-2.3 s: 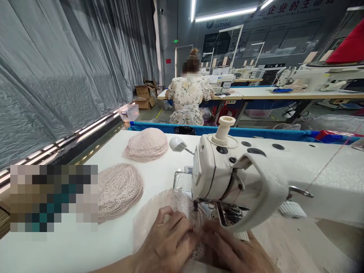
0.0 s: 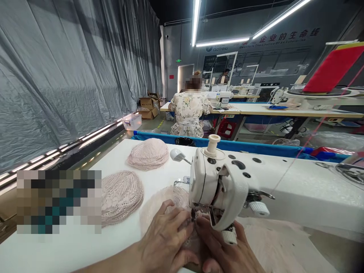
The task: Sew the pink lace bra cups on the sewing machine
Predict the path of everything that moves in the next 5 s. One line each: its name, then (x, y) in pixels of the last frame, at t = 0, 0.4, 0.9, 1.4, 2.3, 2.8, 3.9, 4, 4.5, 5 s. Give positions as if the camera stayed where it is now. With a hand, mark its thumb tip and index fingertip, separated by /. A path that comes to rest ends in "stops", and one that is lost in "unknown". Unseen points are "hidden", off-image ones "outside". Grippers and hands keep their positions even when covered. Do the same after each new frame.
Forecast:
pink lace bra cup: (169, 209) (168, 209) (168, 199) outside (181, 260) (187, 243) (189, 225) (191, 225) (189, 226) (188, 224)
left hand: (201, 258)/(197, 229) (202, 264)/(190, 238) (191, 232)/(189, 215) outside (181, 216)/(174, 227) (184, 227)/(188, 225) (195, 255)/(196, 250) (191, 247)/(193, 250) (189, 239)/(187, 250) (188, 241)/(187, 259)

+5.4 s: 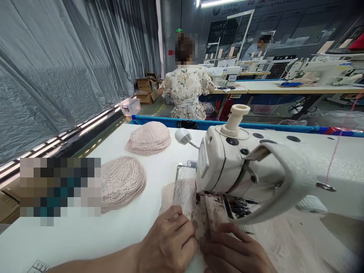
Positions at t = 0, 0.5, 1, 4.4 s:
pink lace bra cup: (191, 209) (194, 204) (188, 187) hidden
left hand: (196, 234)/(190, 245) (201, 229)/(197, 234) (203, 213)/(201, 211) unknown

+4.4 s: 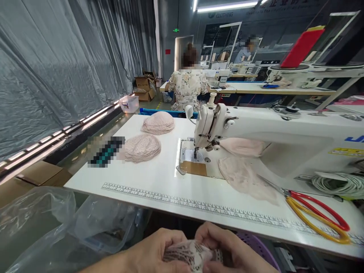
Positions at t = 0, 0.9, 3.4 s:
pink lace bra cup: (192, 256) (192, 257) (178, 223)
left hand: outside/(187, 264) (185, 264)/(181, 258) (185, 229)/(181, 224)

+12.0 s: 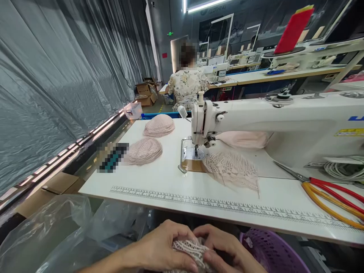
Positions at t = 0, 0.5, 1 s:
pink lace bra cup: (189, 256) (197, 255) (197, 250)
left hand: outside/(199, 255) (204, 272)/(200, 250) (201, 251)/(200, 245)
right hand: (201, 248)/(204, 264) (200, 244)/(208, 258) (202, 238)/(211, 248)

